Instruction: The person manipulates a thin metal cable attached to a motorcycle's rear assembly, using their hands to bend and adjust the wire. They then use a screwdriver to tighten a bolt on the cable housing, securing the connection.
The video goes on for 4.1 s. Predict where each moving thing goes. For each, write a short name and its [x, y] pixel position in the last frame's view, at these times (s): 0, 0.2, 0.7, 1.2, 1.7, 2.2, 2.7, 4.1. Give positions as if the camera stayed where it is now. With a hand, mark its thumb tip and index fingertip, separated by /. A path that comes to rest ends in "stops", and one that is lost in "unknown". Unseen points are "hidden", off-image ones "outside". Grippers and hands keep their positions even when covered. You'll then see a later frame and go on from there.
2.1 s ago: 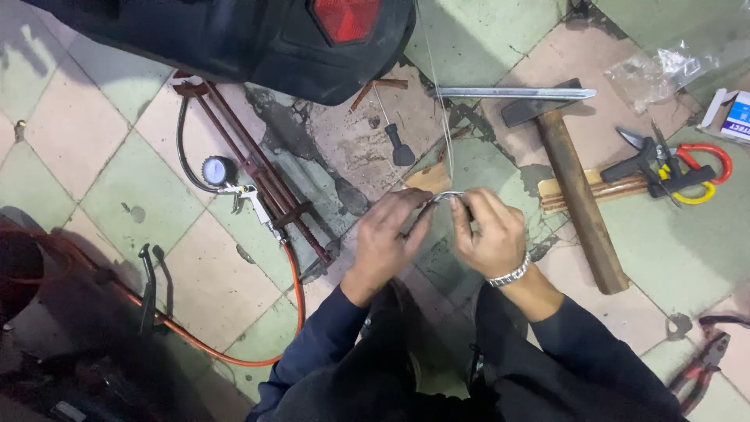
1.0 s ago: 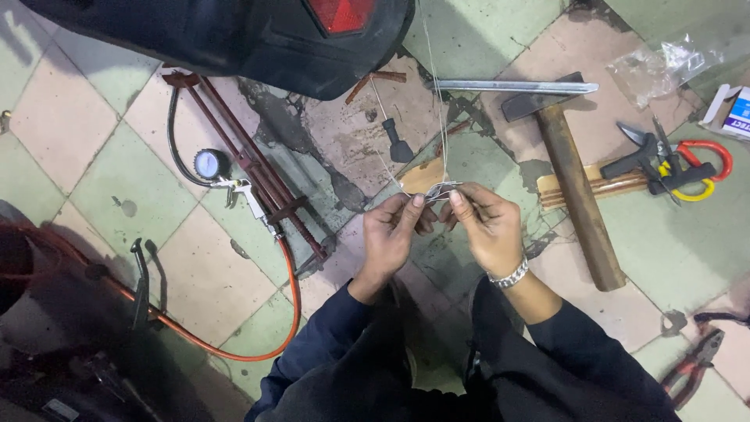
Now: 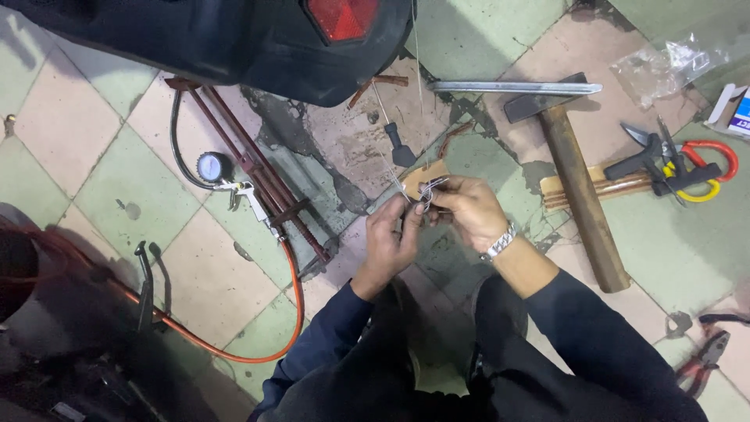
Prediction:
left hand: [420, 204]/[417, 220] [421, 204]/[413, 222] [425, 201]/[412, 216] [421, 202]/[417, 180] [419, 201]/[413, 176] [413, 200]/[408, 185] [420, 194]/[416, 188] [422, 189]/[421, 183]
right hand: [425, 193]/[424, 192] [431, 189]/[431, 184] [429, 189]/[428, 187] [427, 195]/[421, 197] [428, 195]/[421, 205] [432, 192]/[428, 195] [427, 196]/[429, 186] [424, 203]/[425, 208]

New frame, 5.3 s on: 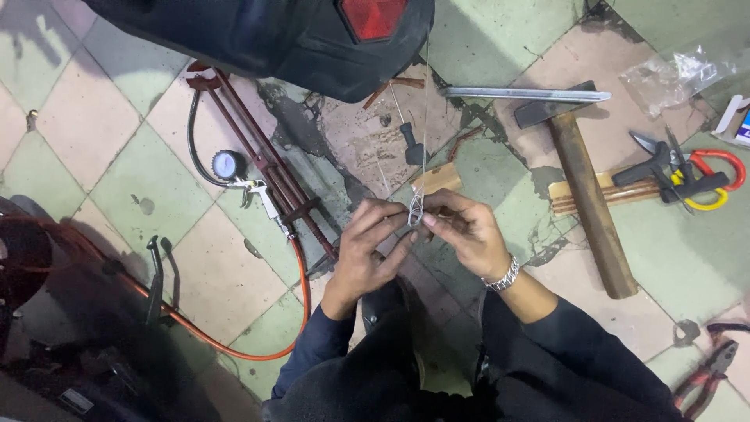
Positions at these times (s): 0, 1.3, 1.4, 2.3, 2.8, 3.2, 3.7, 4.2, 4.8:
thin bent silver wire bundle: [418, 203] [453, 157] [452, 156] [491, 186] [433, 216] [431, 210] [422, 220] [418, 226] [455, 207]
left hand: [417, 232]/[414, 221] [409, 226]/[395, 237] [410, 227]/[396, 240] [305, 287]/[316, 296] [447, 258]/[430, 270] [425, 254]/[415, 262] [415, 248]/[414, 240] [408, 228]/[399, 239] [404, 238]/[412, 241]
right hand: [423, 218]/[417, 210] [457, 137]/[466, 176] [456, 134]/[473, 173] [498, 200]/[478, 203] [425, 210]/[428, 222] [424, 210]/[429, 218] [419, 224]/[419, 219] [415, 231]/[417, 234] [463, 217]/[445, 216]

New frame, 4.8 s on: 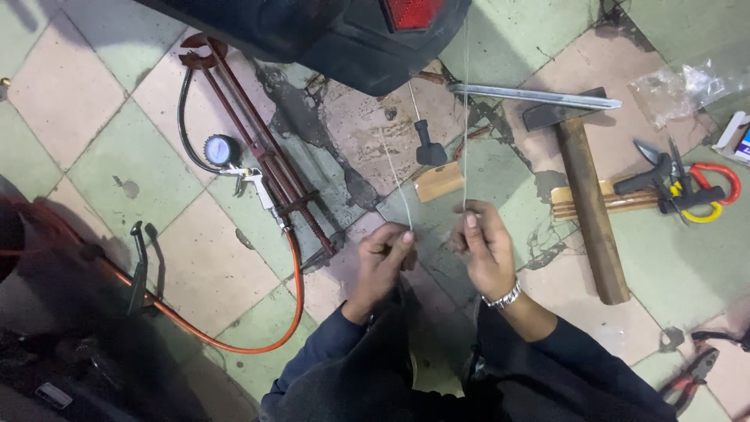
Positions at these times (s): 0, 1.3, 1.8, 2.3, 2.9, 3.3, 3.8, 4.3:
thin bent silver wire bundle: [464, 205] [439, 214] [442, 202] [444, 200] [431, 209] [434, 205] [428, 214] [426, 209]
left hand: [410, 234]/[418, 239] [435, 245]/[430, 253] [432, 201]/[431, 197] [439, 192]/[428, 187] [425, 223]/[410, 203] [431, 205]/[425, 202] [424, 222]/[423, 220] [413, 220]/[413, 221]
right hand: [471, 217]/[452, 214] [439, 226]/[438, 216] [437, 212]/[434, 213] [439, 209]/[438, 217] [435, 210]/[438, 217] [431, 207]/[431, 214] [432, 215]/[429, 234] [439, 218]/[431, 217]

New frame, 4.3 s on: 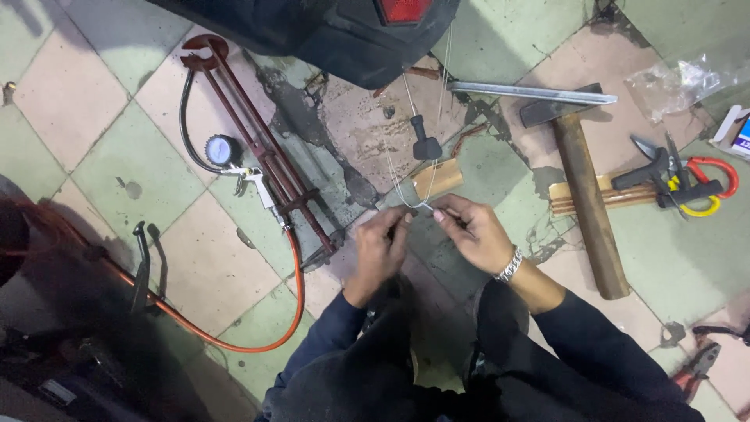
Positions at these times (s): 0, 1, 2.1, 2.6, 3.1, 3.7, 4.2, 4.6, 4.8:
thin bent silver wire bundle: [423, 205] [420, 204] [422, 210] [425, 206] [423, 198] [426, 201] [443, 201] [426, 199] [428, 196]
left hand: [410, 216]/[410, 217] [422, 227]/[427, 243] [419, 214]/[407, 210] [422, 210]/[421, 201] [436, 210]/[432, 192] [424, 214]/[422, 198] [401, 209]/[399, 210] [383, 210]/[388, 209] [393, 238]/[389, 241]
right hand: [436, 213]/[428, 213] [420, 215]/[426, 216] [419, 226]/[422, 227] [431, 217]/[429, 214] [430, 197]/[428, 207] [428, 204]/[430, 208] [452, 202]/[454, 171] [438, 206]/[431, 195] [435, 204]/[430, 196]

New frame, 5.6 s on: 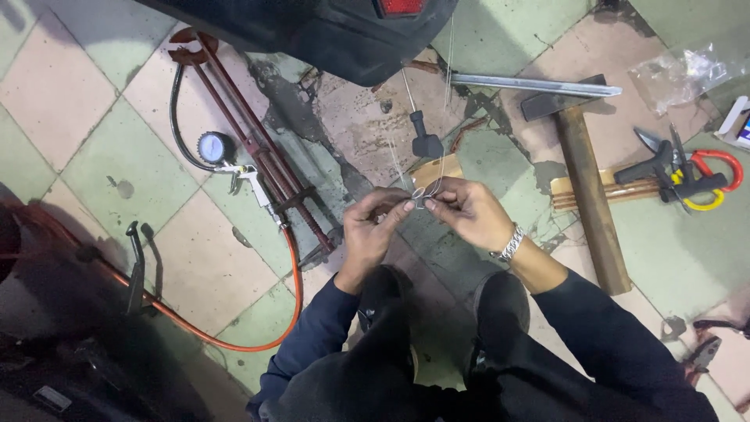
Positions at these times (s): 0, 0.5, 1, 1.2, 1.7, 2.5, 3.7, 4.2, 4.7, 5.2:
left hand: [414, 202]/[407, 191] [412, 195]/[413, 189] [412, 196]/[416, 192] [413, 202]/[414, 195] [413, 198]/[419, 189] [414, 201]/[400, 204] [417, 199]/[415, 192] [406, 184]/[413, 180] [431, 206]/[430, 185] [435, 196]/[430, 206]
right hand: [434, 202]/[425, 197] [433, 205]/[427, 201] [431, 206]/[425, 199] [430, 204]/[424, 199] [429, 206]/[429, 193] [429, 205]/[424, 201] [431, 195]/[423, 195] [430, 200]/[423, 197] [434, 198]/[434, 199] [442, 216]/[438, 220]

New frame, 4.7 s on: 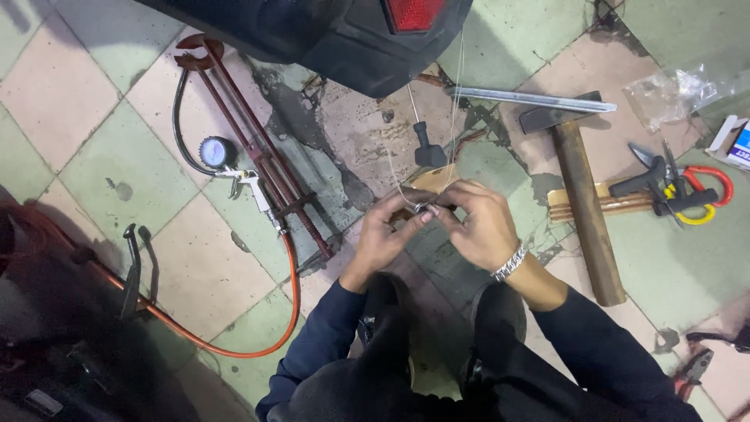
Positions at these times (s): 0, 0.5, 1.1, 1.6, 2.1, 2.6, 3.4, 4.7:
thin bent silver wire bundle: [422, 206] [436, 203] [448, 194] [444, 194] [433, 187] [436, 181] [442, 177] outside
left hand: [434, 216]/[433, 195] [438, 206]/[433, 216] [448, 207]/[432, 202] [458, 207]/[439, 210] [458, 243]/[435, 239] [447, 231]/[435, 225] [496, 248]/[491, 234] unknown
right hand: [437, 208]/[437, 208] [444, 226]/[440, 230] [468, 202]/[466, 190] [447, 175]/[438, 174] [437, 183]/[430, 183] [425, 184]/[424, 179] [434, 196]/[429, 206] unknown

